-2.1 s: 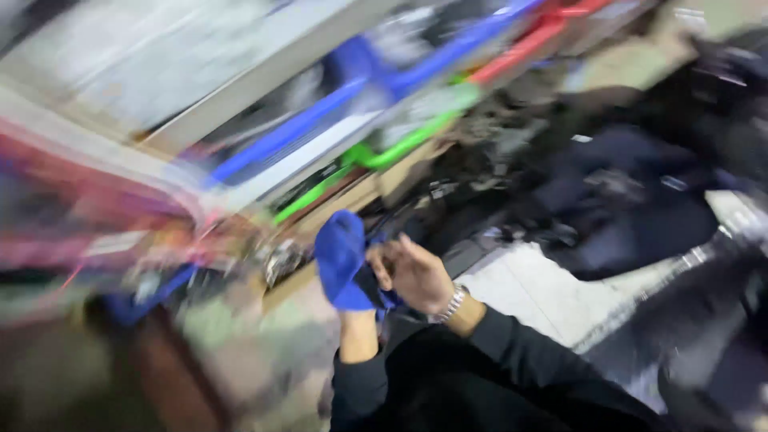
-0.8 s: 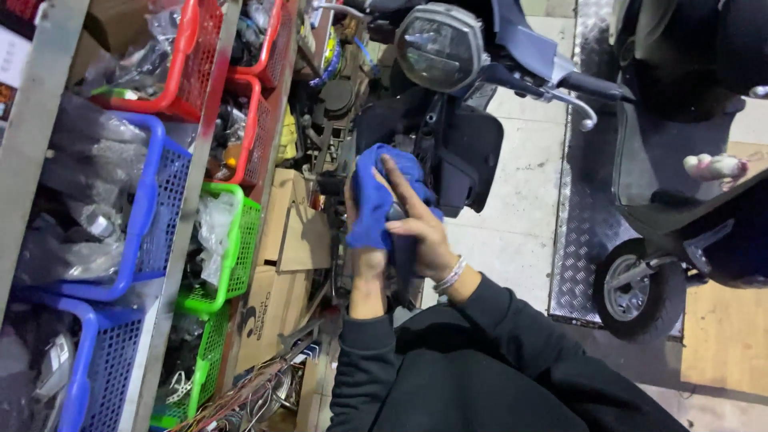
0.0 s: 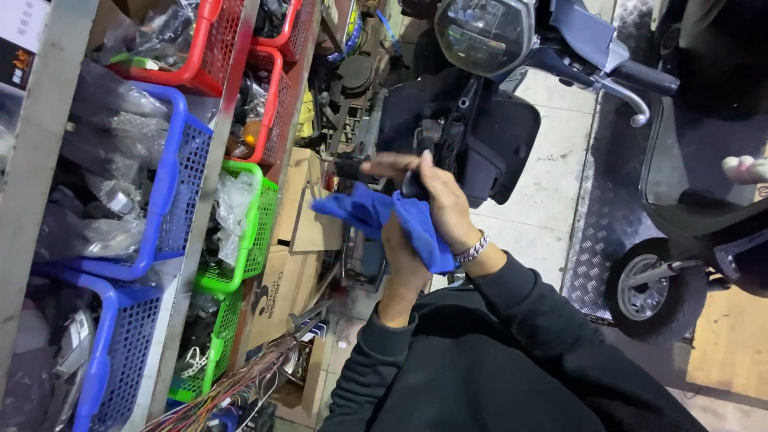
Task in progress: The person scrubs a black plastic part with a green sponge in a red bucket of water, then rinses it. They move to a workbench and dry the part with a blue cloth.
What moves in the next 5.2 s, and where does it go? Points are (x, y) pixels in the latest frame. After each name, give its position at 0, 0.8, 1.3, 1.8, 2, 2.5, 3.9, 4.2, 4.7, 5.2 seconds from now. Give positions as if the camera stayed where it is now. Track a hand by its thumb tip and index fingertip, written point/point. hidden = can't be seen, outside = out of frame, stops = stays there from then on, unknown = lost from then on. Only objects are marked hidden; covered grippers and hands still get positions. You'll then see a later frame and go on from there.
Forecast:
blue cloth: (386, 218) (417, 226) (405, 227) (350, 232) (352, 226) (337, 230) (367, 233) (361, 243) (360, 257) (348, 242)
black plastic part: (414, 190) (393, 203) (418, 178) (385, 169) (372, 172) (356, 228) (379, 184) (371, 191) (389, 221) (377, 221)
left hand: (426, 221)/(413, 224) (418, 232)/(417, 220) (397, 235)/(398, 217) (344, 218)/(355, 216) (346, 230)/(359, 218) (340, 231)/(342, 209) (397, 248)/(347, 204) (420, 243)/(356, 199) (399, 258)/(378, 218) (380, 242)/(365, 210)
right hand: (422, 153)/(370, 156) (425, 154)/(409, 136) (407, 154)/(406, 169) (431, 163)/(424, 162) (404, 202)/(406, 186) (372, 245)/(361, 226) (400, 215)/(395, 198) (390, 226)/(390, 212) (385, 231)/(385, 206) (376, 234)/(384, 221)

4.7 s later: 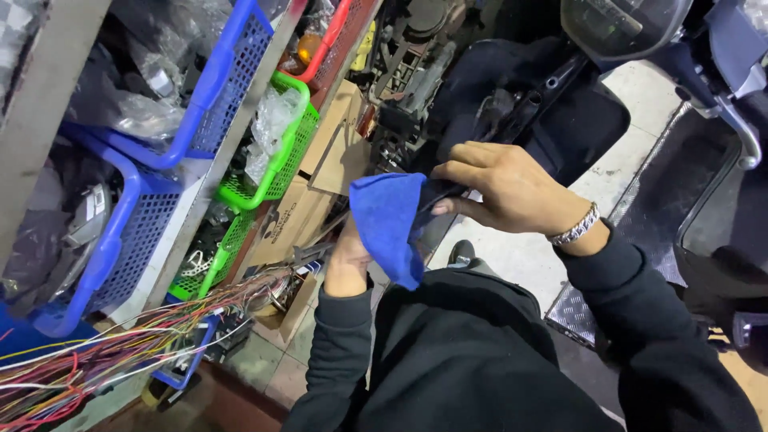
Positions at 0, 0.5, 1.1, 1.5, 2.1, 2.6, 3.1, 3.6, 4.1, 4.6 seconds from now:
blue cloth: (389, 222) (380, 203) (378, 211) (369, 201) (368, 195) (380, 202) (394, 225) (390, 234) (379, 250) (388, 246)
black plastic part: (434, 196) (419, 190) (413, 202) (424, 202) (415, 206) (412, 173) (405, 158) (396, 173) (378, 175) (412, 196)
left hand: (430, 235)/(420, 187) (414, 213)/(407, 174) (379, 231)/(380, 206) (367, 230)/(373, 211) (365, 224)/(376, 212) (388, 188)/(406, 178) (384, 189)/(406, 180) (366, 201)/(390, 190) (344, 205)/(370, 197) (346, 207)/(374, 203)
right hand: (433, 207)/(440, 179) (416, 205)/(429, 194) (432, 217)/(428, 220) (454, 202)/(434, 219) (437, 210)/(430, 229) (427, 184)/(423, 202) (423, 168)/(416, 187) (401, 198)/(402, 221) (426, 185)/(411, 166) (425, 163)/(400, 153)

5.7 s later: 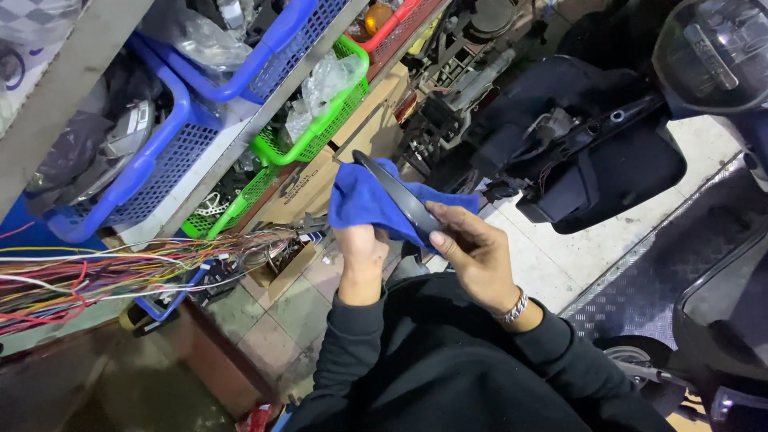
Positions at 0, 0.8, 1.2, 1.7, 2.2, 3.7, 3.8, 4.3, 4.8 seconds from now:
blue cloth: (374, 202) (371, 211) (356, 210) (356, 222) (421, 229) (342, 290) (322, 310) (32, 412) hidden
black plastic part: (402, 200) (414, 236) (395, 243) (384, 224) (414, 172) (322, 227) (298, 248) (171, 313) (139, 315)
left hand: (344, 181)/(381, 188) (373, 211)/(376, 203) (380, 208)/(337, 165) (335, 187)/(336, 190) (409, 210)/(396, 198) (358, 286)/(318, 269) (326, 297)/(292, 290) (34, 414)/outside unknown
right hand: (431, 233)/(435, 206) (431, 253)/(437, 225) (414, 266)/(417, 236) (426, 252)/(435, 209) (442, 223)/(445, 195) (316, 224)/(318, 236) (289, 236)/(291, 249) (168, 315)/(179, 323) (133, 323)/(151, 328)

